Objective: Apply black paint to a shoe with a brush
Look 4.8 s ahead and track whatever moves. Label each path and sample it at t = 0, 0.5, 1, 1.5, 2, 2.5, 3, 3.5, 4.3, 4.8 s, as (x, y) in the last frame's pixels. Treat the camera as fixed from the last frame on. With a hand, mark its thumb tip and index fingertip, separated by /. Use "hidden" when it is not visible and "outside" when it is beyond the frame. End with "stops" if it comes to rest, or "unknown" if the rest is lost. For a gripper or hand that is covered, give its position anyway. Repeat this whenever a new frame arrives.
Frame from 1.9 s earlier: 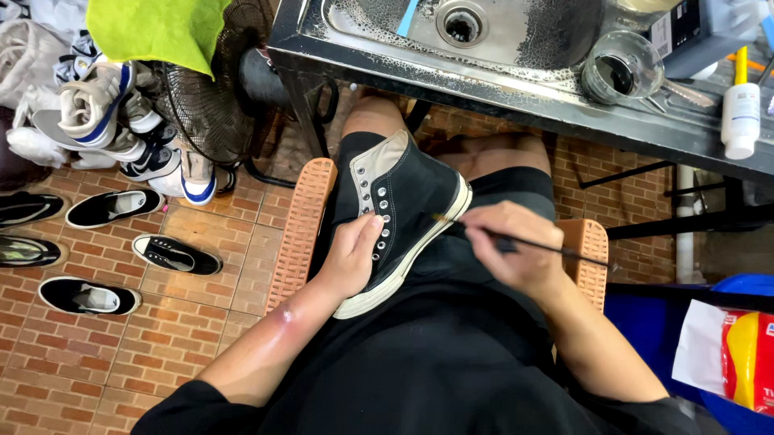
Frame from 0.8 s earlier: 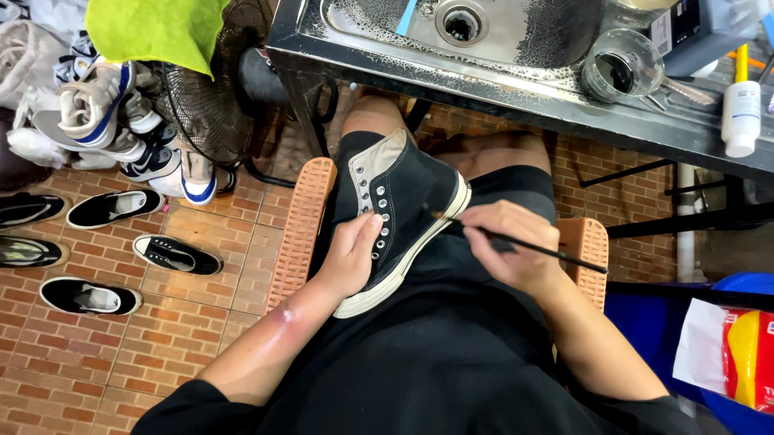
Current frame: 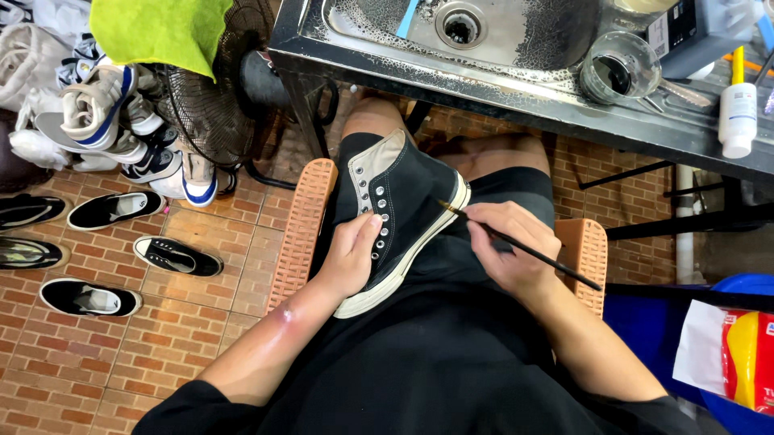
thin black paintbrush: (518, 244) (489, 257) (531, 226) (523, 234) (539, 227) (735, 75) (719, 69) (724, 80) (484, 247) (467, 288)
left hand: (369, 219)/(379, 245) (366, 219)/(381, 243) (369, 218)/(380, 244) (369, 218)/(380, 243) (366, 219)/(378, 240) (372, 211)/(366, 240) (372, 211)/(362, 241) (372, 213)/(360, 240) (372, 214)/(382, 238) (371, 213)/(381, 238)
right hand: (467, 220)/(466, 215) (448, 245)/(443, 241) (477, 200)/(473, 200) (467, 213)/(464, 215) (490, 206)/(485, 214) (692, 64)/(685, 67) (677, 64)/(668, 68) (686, 67)/(677, 70) (430, 239)/(427, 237) (419, 270)/(416, 268)

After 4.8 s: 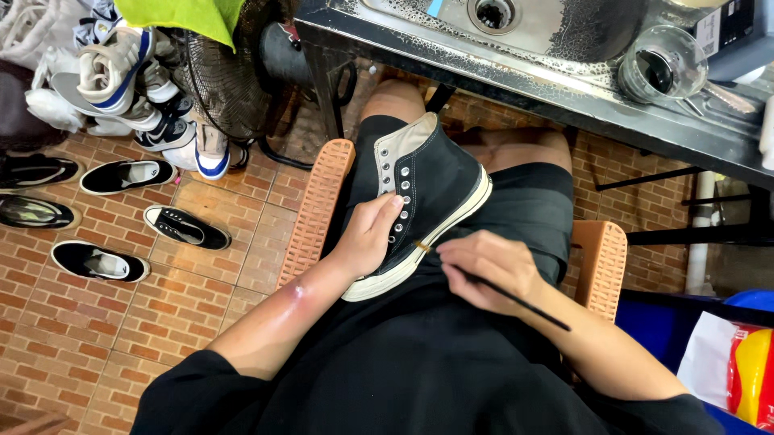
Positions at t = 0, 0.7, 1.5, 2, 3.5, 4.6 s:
thin black paintbrush: (490, 285) (522, 254) (532, 241) (528, 245) outside (619, 180)
left hand: (390, 199)/(399, 225) (390, 199)/(399, 224) (388, 200)/(400, 223) (387, 201)/(403, 219) (394, 200)/(392, 233) (384, 165)/(386, 203)
right hand: (441, 263)/(438, 261) (470, 231)/(467, 224) (488, 217)/(485, 212) (476, 222)/(475, 220) (751, 66)/(742, 70) (584, 156)/(569, 154)

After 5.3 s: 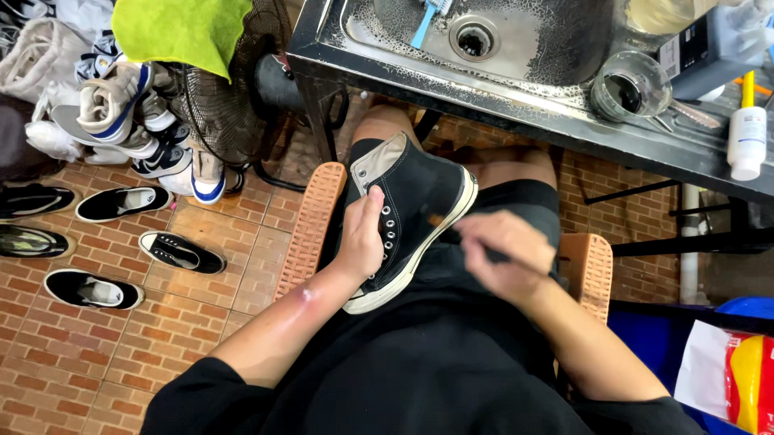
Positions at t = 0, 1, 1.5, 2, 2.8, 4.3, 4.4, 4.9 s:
thin black paintbrush: (504, 254) (546, 230) (531, 256) (495, 289) (708, 204) (531, 234) (514, 247) (511, 245)
left hand: (369, 189)/(385, 225) (370, 192)/(390, 226) (369, 193)/(383, 226) (370, 193)/(383, 227) (373, 192)/(376, 225) (367, 193)/(397, 214) (366, 193)/(396, 216) (367, 191)/(388, 223)
right hand: (460, 233)/(460, 235) (492, 200)/(488, 198) (477, 233)/(474, 228) (450, 263)/(445, 263) (656, 150)/(634, 145) (478, 215)/(479, 217) (460, 228)/(459, 227) (463, 225)/(462, 224)

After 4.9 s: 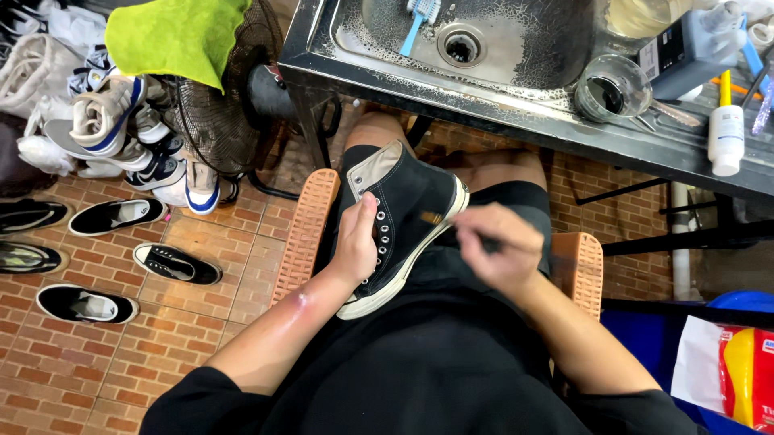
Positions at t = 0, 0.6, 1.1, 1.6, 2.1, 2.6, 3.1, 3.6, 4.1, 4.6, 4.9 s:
thin black paintbrush: (502, 243) (522, 230) (494, 262) (527, 222) (496, 261) (483, 279) (707, 87) (693, 86) (697, 89) (530, 265) (500, 244)
left hand: (361, 195)/(382, 226) (359, 198)/(379, 227) (361, 195)/(380, 227) (359, 197)/(380, 227) (360, 197)/(376, 229) (361, 199)/(377, 228) (366, 195)/(389, 220) (367, 193)/(373, 230) (371, 192)/(404, 202) (384, 197)/(406, 224) (381, 200)/(399, 226)
right hand: (455, 225)/(454, 224) (468, 205)/(466, 203) (444, 245)/(441, 243) (476, 198)/(473, 196) (445, 238)/(442, 235) (436, 261)/(432, 256) (671, 77)/(665, 80) (652, 83)/(647, 85) (664, 84)/(658, 83) (465, 246)/(461, 243) (445, 220)/(443, 218)

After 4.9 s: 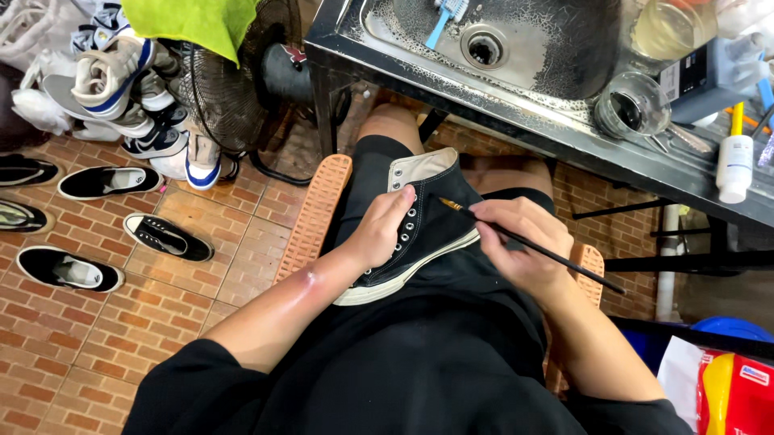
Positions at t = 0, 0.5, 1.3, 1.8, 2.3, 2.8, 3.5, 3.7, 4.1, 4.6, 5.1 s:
black high-top canvas sneaker: (424, 228) (424, 227) (424, 228) (425, 228) (424, 228) (425, 229) (425, 229) (423, 228) (428, 238) (431, 247) (431, 237)
thin black paintbrush: (530, 245) (520, 250) (517, 245) (512, 257) (518, 249) (521, 249) (528, 250) (612, 244) (747, 130) (710, 119) (658, 197)
left hand: (400, 192)/(414, 219) (400, 190)/(414, 220) (403, 190)/(414, 221) (402, 189)/(415, 220) (404, 191)/(417, 220) (403, 191)/(419, 219) (403, 191)/(413, 220) (409, 186)/(401, 221) (413, 196)/(400, 227) (418, 204)/(399, 237) (415, 200)/(417, 229)
right hand: (475, 216)/(473, 213) (469, 225)/(467, 219) (467, 219)/(465, 214) (461, 239)/(456, 239) (465, 222)/(461, 219) (468, 224)/(464, 224) (469, 231)/(465, 232) (539, 214)/(528, 209) (710, 112)/(707, 111) (677, 112)/(672, 115) (617, 172)/(616, 182)

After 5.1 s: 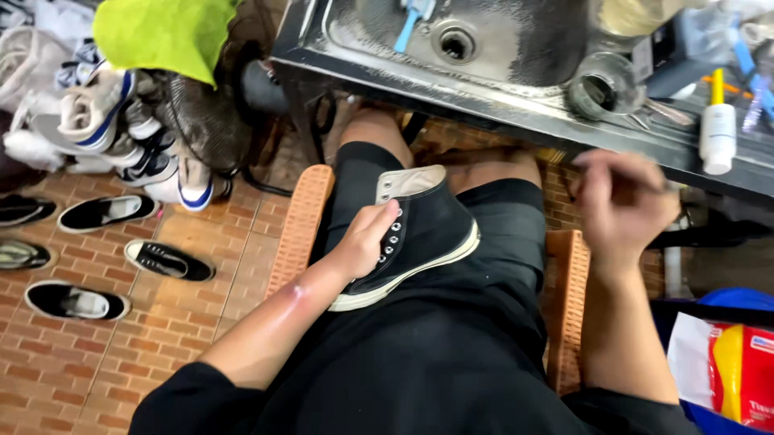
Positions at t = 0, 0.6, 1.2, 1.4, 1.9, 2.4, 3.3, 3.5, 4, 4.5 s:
thin black paintbrush: (629, 179) (522, 244) (502, 273) (508, 265) (512, 273) (500, 283) (490, 271) (490, 272) (492, 272) (493, 286)
right hand: (586, 157)/(586, 168) (468, 218)/(465, 214) (448, 262)/(445, 262) (456, 242)/(455, 240) (456, 248)/(456, 243) (453, 264)/(450, 267) (449, 245)/(444, 241) (450, 246)/(444, 242) (450, 246)/(446, 241) (450, 257)/(443, 253)

